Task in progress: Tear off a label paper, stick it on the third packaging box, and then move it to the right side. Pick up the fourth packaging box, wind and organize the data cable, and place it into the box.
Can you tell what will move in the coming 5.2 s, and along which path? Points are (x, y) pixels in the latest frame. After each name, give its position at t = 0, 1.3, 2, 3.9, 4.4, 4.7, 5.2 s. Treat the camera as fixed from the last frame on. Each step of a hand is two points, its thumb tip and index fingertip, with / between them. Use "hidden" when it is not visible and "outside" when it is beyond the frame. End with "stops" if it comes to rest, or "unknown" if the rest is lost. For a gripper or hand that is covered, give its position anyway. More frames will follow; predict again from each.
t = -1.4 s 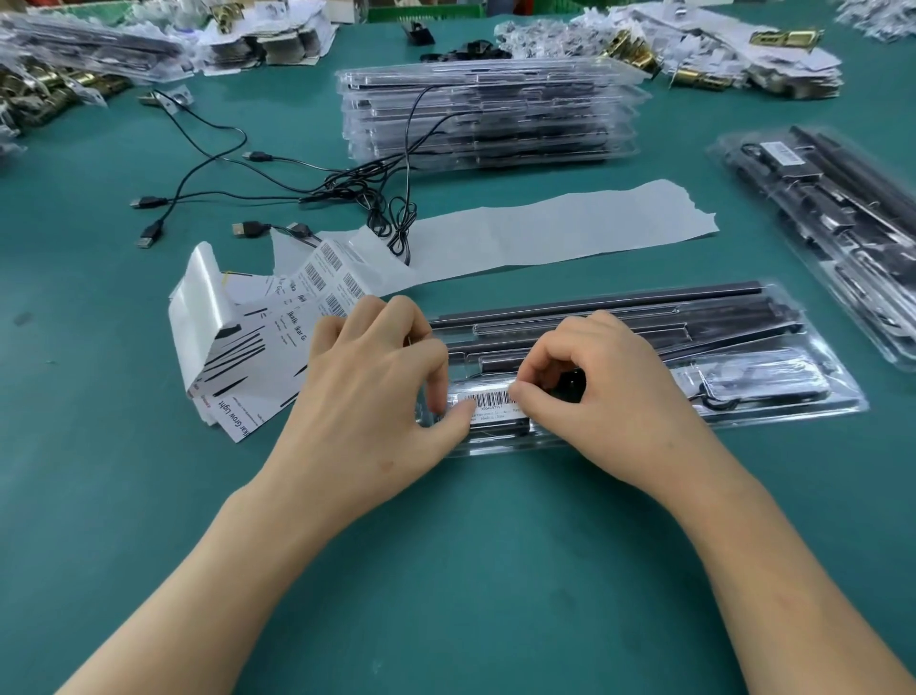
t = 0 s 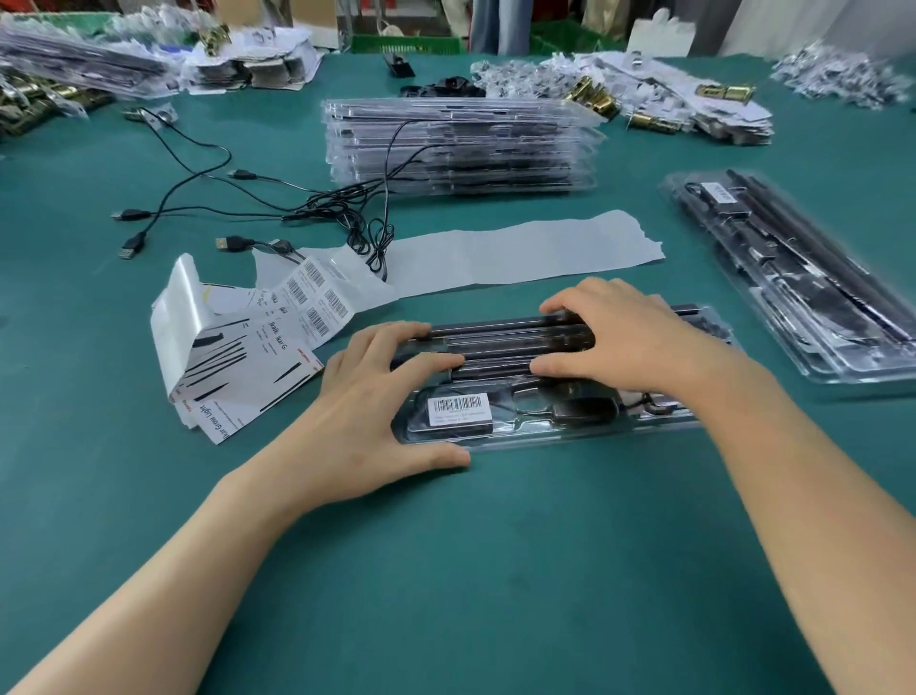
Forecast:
white barcode label: (458, 410) (699, 197) (723, 181) stops
clear plastic packaging box: (565, 375) (814, 296) (814, 253) stops
clear plastic packaging box: (461, 115) (461, 115) (461, 115) hidden (490, 101) (534, 190) (644, 199)
black USB data cable: (375, 241) (375, 241) (375, 241) hidden (378, 237) (428, 283) (387, 319)
left hand: (472, 455)/(463, 356) (440, 361)/(450, 359) (476, 395)/(483, 380) unknown
right hand: (526, 365)/(539, 311) (783, 215)/(833, 218) (797, 187)/(832, 170) (489, 261)/(507, 264) (497, 250)/(507, 247) (618, 200)/(583, 224) (682, 213)/(668, 232)

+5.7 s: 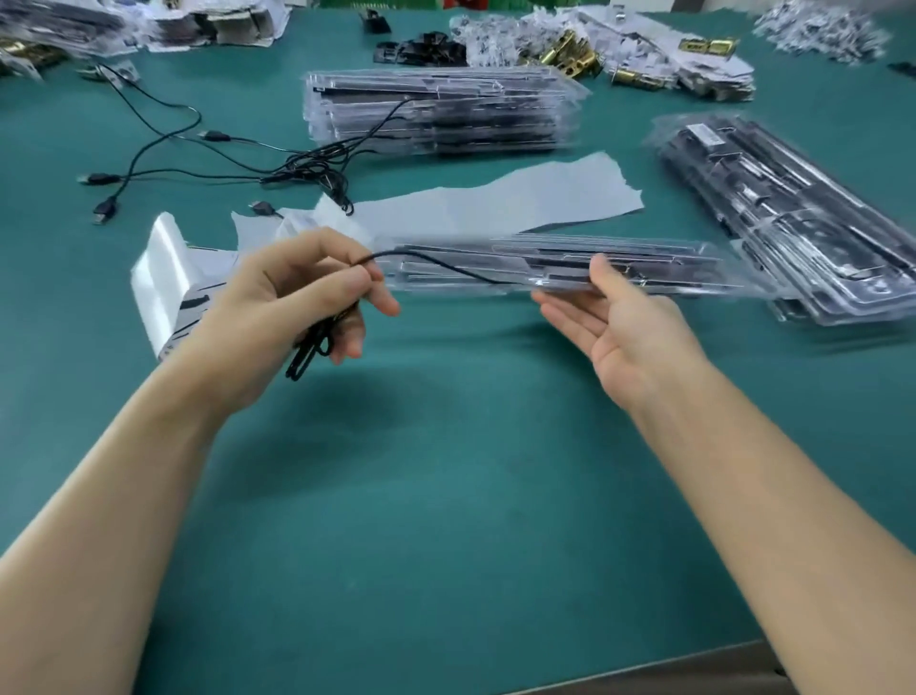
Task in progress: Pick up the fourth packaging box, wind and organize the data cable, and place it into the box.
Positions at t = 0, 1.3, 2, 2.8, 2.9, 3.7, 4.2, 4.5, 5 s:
black USB data cable: (318, 337) (419, 295) (438, 303) (494, 264) (495, 262) (444, 311) (450, 297) (461, 280) (435, 312)
left hand: (373, 270)/(373, 279) (436, 287)/(425, 240) (456, 315)/(442, 269) (403, 314)/(400, 315) (386, 293)/(377, 293) (461, 323)/(443, 269) (398, 304)/(395, 283) (380, 298)/(388, 297) (414, 297)/(419, 288)
right hand: (588, 257)/(572, 277) (470, 295)/(475, 302) (453, 334)/(462, 328) (486, 289)/(483, 285) (489, 288)/(485, 282) (465, 316)/(440, 332) (464, 319)/(456, 323) (471, 302)/(463, 314) (458, 325)/(434, 297)

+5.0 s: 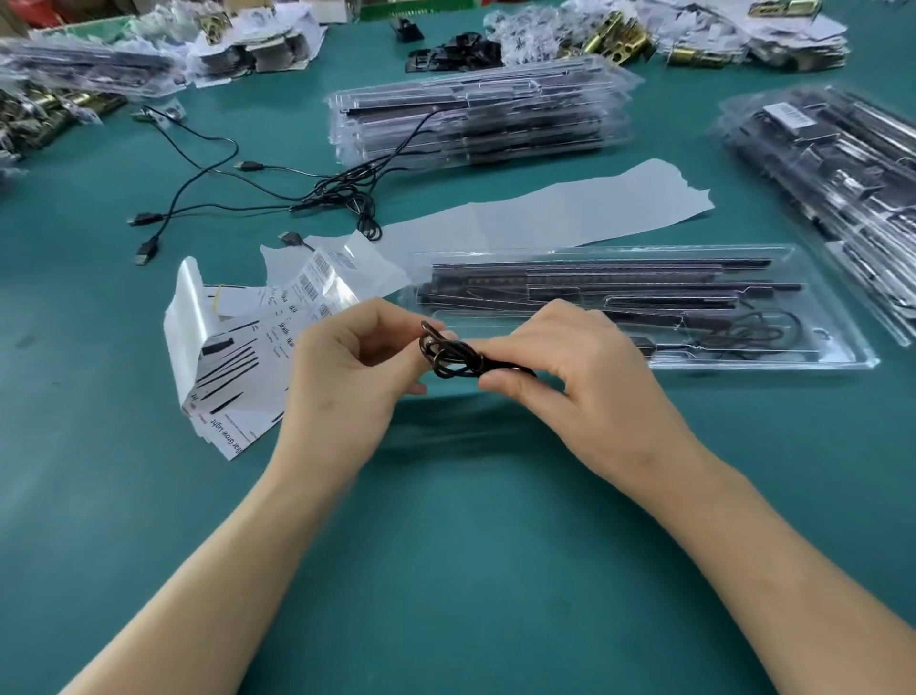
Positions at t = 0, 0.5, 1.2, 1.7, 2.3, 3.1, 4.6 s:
black USB data cable: (461, 360) (456, 359) (485, 375) (488, 379) (483, 381) (482, 403) (472, 409)
left hand: (437, 340)/(442, 332) (418, 302)/(450, 329) (478, 365)/(444, 372) (469, 371)/(464, 338) (466, 391)/(496, 361) (485, 391)/(465, 409) (443, 349)/(446, 313)
right hand: (488, 371)/(460, 340) (496, 368)/(474, 321) (562, 383)/(546, 415) (529, 359)/(479, 402) (503, 355)/(474, 387) (500, 363)/(470, 398) (498, 381)/(500, 399)

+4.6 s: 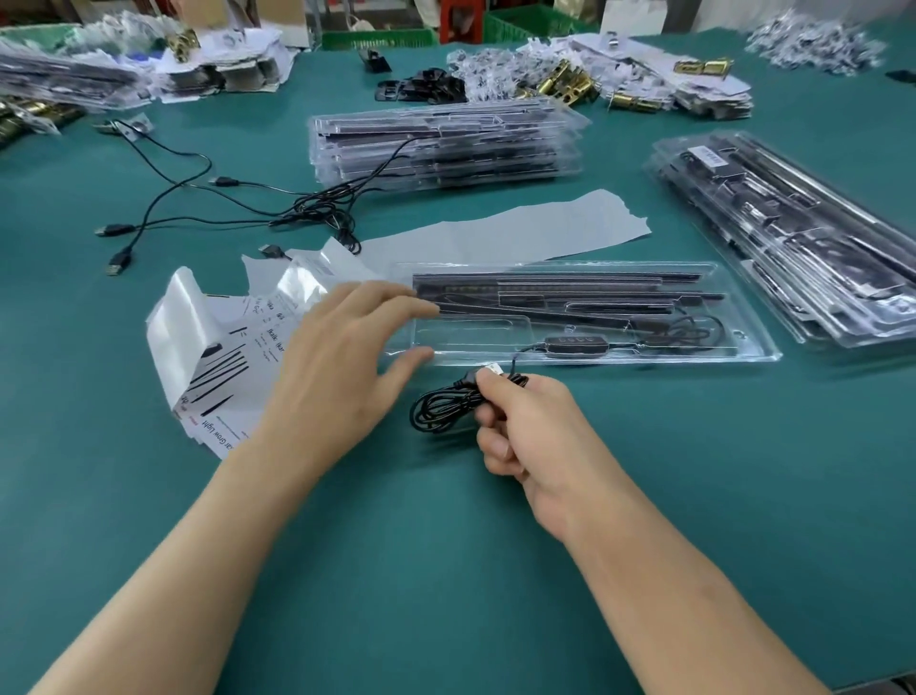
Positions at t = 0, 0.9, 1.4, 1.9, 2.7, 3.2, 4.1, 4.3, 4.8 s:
clear plastic packaging box: (572, 312) (571, 319) (562, 321) (562, 327) (561, 323) (567, 324) stops
black USB data cable: (455, 403) (466, 419) (468, 415) (476, 410) (482, 415) (468, 421) (463, 422) (465, 413) (462, 406)
left hand: (427, 350)/(429, 318) (458, 367)/(439, 379) (458, 368)/(442, 377) (457, 369)/(441, 380) (482, 390)/(450, 381) (480, 386)/(451, 383) (453, 372)/(438, 379) (451, 366)/(438, 373) (456, 406)/(434, 378)
right hand: (478, 377)/(480, 393) (490, 396)/(489, 410) (487, 383)/(493, 413) (513, 391)/(491, 406) (515, 385)/(536, 425) (508, 426)/(503, 379) (504, 385)/(508, 397) (509, 377)/(515, 396) (490, 421)/(507, 396)

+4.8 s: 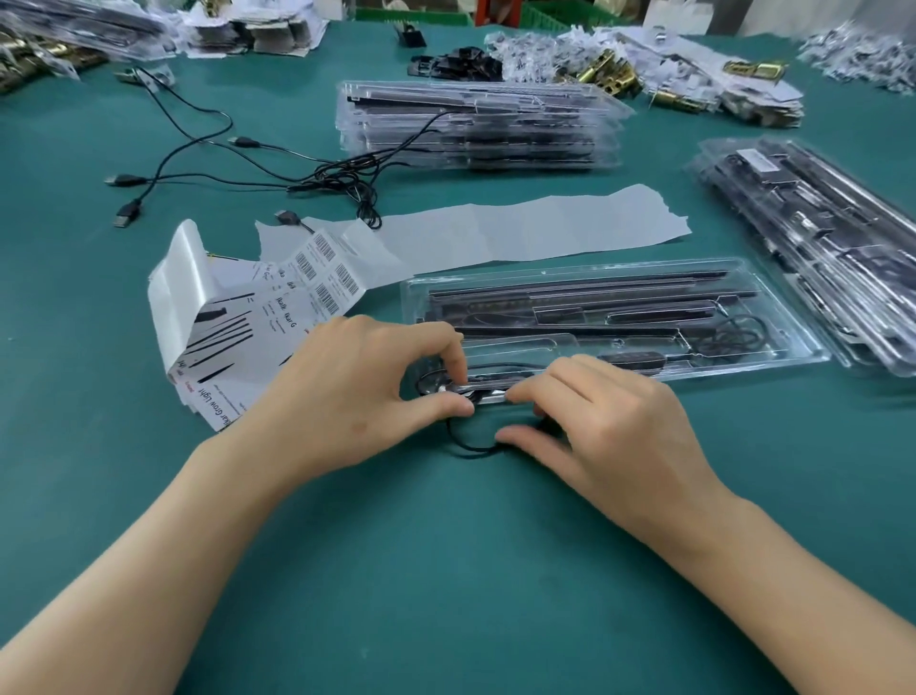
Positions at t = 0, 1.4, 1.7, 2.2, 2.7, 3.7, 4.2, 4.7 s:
clear plastic packaging box: (607, 322) (624, 316) (626, 318) (634, 316) stops
black USB data cable: (479, 398) (483, 376) (486, 377) (493, 369) (500, 360) (500, 366) stops
left hand: (474, 397)/(452, 365) (479, 398)/(449, 367) (438, 407)/(416, 398) (437, 401)/(441, 369) (464, 382)/(451, 330) (434, 382)/(431, 370) (460, 414)/(425, 392) (461, 428)/(438, 396)
right hand: (507, 418)/(528, 393) (481, 391)/(488, 356) (483, 387)/(491, 355) (481, 387)/(493, 349) (481, 387)/(491, 322) (481, 389)/(490, 331) (482, 391)/(492, 346) (477, 397)/(481, 352)

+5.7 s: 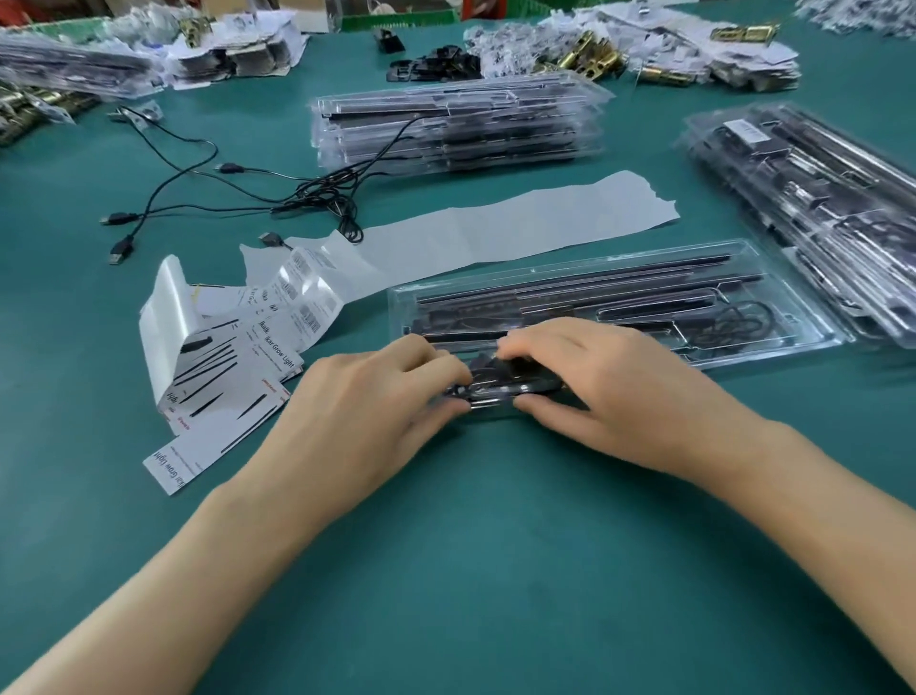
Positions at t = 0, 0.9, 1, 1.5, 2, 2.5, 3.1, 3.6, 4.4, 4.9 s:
black USB data cable: (498, 378) (492, 370) (489, 371) (493, 372) (483, 381) (487, 376) (501, 359) (508, 363) (484, 377) (467, 378)
left hand: (459, 396)/(456, 384) (454, 372)/(433, 384) (454, 374)/(436, 385) (452, 372)/(435, 383) (464, 386)/(446, 390) (466, 385)/(453, 391) (409, 418)/(453, 409) (420, 387)/(452, 406) (443, 411)/(426, 409) (439, 403)/(421, 409)
right hand: (526, 398)/(510, 359) (533, 358)/(559, 376) (524, 365)/(541, 376) (546, 381)/(525, 376) (519, 368)/(516, 378) (550, 371)/(524, 376) (535, 374)/(522, 365) (544, 392)/(530, 379) (537, 409)/(528, 397) (509, 401)/(496, 381)

